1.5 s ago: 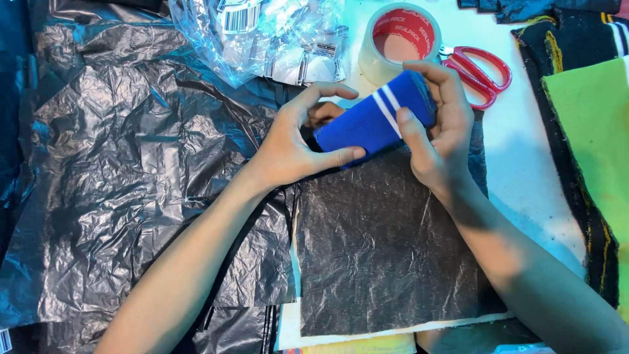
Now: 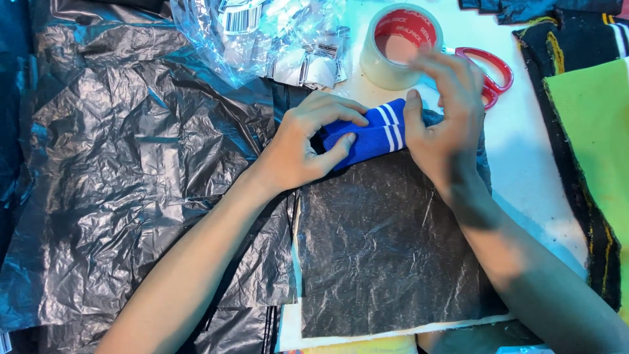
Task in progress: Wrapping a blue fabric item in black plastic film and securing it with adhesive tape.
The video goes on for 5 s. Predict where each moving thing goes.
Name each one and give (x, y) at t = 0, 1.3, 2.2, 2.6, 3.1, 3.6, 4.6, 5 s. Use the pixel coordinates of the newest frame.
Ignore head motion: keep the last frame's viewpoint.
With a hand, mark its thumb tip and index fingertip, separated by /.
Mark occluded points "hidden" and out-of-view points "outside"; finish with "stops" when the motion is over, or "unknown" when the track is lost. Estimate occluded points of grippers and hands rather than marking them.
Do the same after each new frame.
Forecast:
clear tape roll with red core: (402, 46) (349, 64) (348, 72) (354, 80) stops
left hand: (354, 137)/(366, 126) (348, 124)/(349, 99) (352, 128)/(358, 103) (359, 138)/(372, 112) (362, 137)/(373, 108) (358, 131)/(370, 101) stops
right hand: (413, 89)/(412, 61) (374, 120)/(401, 99) (389, 97)/(394, 87) (387, 111)/(380, 88) (384, 111)/(382, 88) (385, 107)/(387, 83) (379, 115)/(390, 78) (382, 112)/(389, 78)

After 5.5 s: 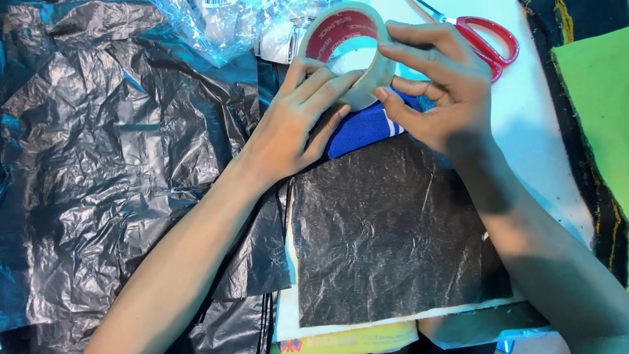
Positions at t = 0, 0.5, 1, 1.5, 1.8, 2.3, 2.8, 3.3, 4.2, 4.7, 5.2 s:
right hand: (381, 92)/(384, 46) (390, 77)/(389, 37) (377, 85)/(382, 38) (370, 92)/(379, 41) (379, 84)/(381, 44) (377, 87)/(390, 68) (372, 94)/(382, 69) (379, 84)/(378, 73) (388, 76)/(379, 75) (377, 85)/(378, 74) (377, 89)/(386, 60)

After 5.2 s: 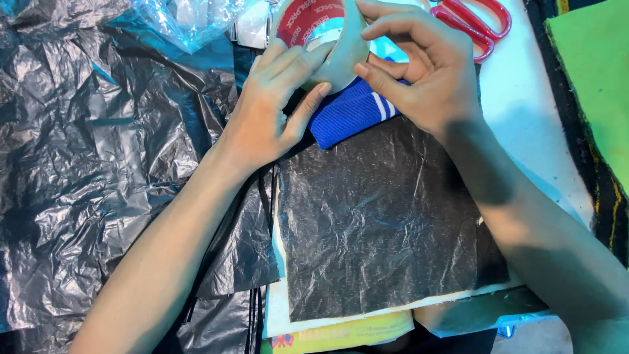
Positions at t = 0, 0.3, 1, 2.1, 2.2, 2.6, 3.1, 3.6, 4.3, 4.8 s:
left hand: (329, 88)/(336, 48) (328, 86)/(337, 45) (331, 87)/(334, 45) (329, 86)/(326, 43) (327, 85)/(325, 45) (331, 90)/(332, 49) (330, 90)/(335, 51) (331, 88)/(336, 44) (333, 87)/(331, 43) (341, 95)/(342, 55)
right hand: (360, 69)/(367, 36) (361, 66)/(363, 33) (356, 61)/(357, 46) (377, 49)/(381, 37) (369, 62)/(367, 16) (363, 70)/(361, 3) (371, 59)/(363, 11) (362, 69)/(368, 15) (360, 53)/(360, 34) (366, 50)/(371, 57)

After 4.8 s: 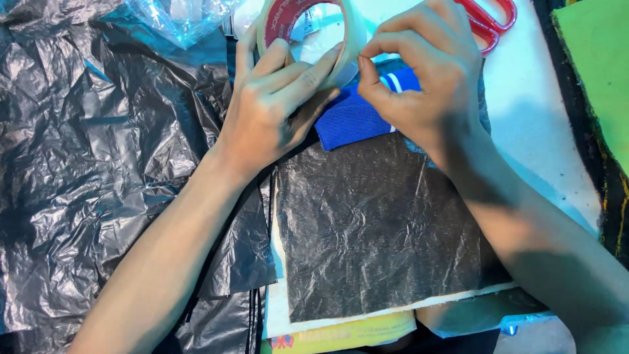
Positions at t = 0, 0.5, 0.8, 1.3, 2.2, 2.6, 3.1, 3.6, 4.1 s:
right hand: (366, 43)/(371, 50) (370, 41)/(377, 48) (346, 61)/(367, 22) (355, 50)/(359, 39) (368, 33)/(374, 41) (375, 29)/(369, 31) (360, 43)/(363, 44) (372, 24)/(383, 28) (353, 47)/(360, 23)

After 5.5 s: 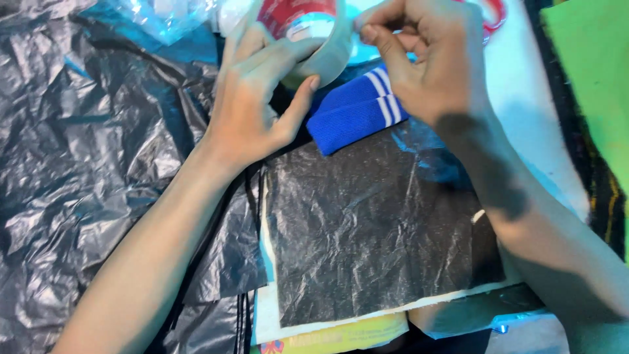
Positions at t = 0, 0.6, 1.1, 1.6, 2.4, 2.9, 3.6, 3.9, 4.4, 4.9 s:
clear tape roll with red core: (302, 31) (306, 54) (305, 59) (301, 77) (301, 76) (302, 81) (264, 58) (262, 58) (262, 27) (271, 36)
red-handled scissors: (489, 16) (489, 16) (489, 16) (489, 16) (489, 16) (489, 16) (451, 3) (451, 3) outside (406, 33)
left hand: (318, 80)/(322, 41) (314, 105)/(313, 41) (307, 102)/(307, 63) (304, 158)/(331, 114) (310, 158)/(343, 123) (322, 167)/(360, 118) (248, 17)/(270, 10) (252, 12)/outside (291, 40)/outside (289, 59)/(294, 29)
right hand: (368, 26)/(364, 30) (349, 57)/(349, 54) (357, 69)/(347, 60) (343, 87)/(342, 90) (384, 101)/(368, 92) (368, 119)/(362, 111) (440, 23)/outside (450, 39)/outside (432, 41)/outside (417, 63)/outside

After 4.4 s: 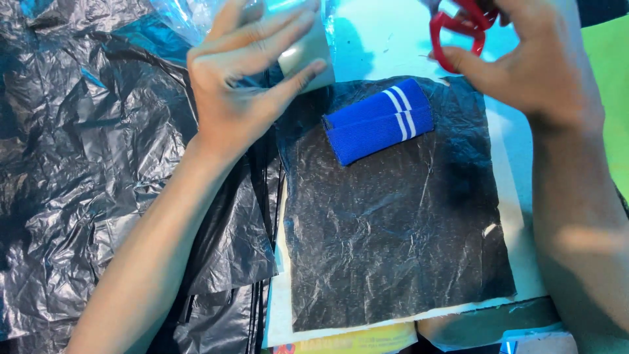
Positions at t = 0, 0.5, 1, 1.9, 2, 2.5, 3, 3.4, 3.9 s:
clear tape roll with red core: (298, 44) (306, 52) (318, 55) stops
red-handled scissors: (458, 16) (425, 53) (406, 66) (405, 74) (406, 70) (463, 26) (456, 42) (452, 37) (452, 37)
left hand: (322, 57)/(310, 20) (321, 74)/(329, 47) (340, 96)/(352, 76) (322, 117)/(349, 80) (322, 109)/(347, 78) (310, 81)/(335, 39) (310, 76)/(334, 42) (323, 98)/(352, 88) (338, 107)/(359, 98)
right hand: (447, 61)/outside (433, 81)/(444, 3) (397, 89)/(414, 42) (396, 99)/(418, 56) (397, 93)/(417, 53) (459, 50)/outside (457, 52)/(456, 34) (361, 104)/(376, 32) (363, 97)/(362, 96)

